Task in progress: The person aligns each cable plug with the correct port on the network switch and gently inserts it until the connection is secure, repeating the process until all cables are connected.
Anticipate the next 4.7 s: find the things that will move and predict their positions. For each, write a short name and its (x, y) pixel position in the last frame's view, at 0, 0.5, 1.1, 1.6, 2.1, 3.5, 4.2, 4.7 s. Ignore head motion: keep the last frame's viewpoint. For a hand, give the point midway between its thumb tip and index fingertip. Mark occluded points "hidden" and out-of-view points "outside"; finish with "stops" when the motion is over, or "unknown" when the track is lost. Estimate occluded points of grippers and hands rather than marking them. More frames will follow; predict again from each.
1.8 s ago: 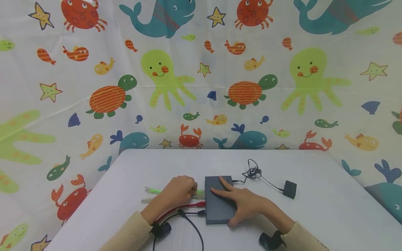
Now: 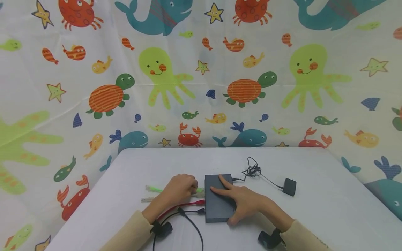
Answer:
yellow ethernet cable: hidden hidden (153, 208) (149, 202) (139, 187) (151, 191) stops
left hand: (192, 191) (192, 190) (170, 190) (165, 177) (159, 163) (191, 188) stops

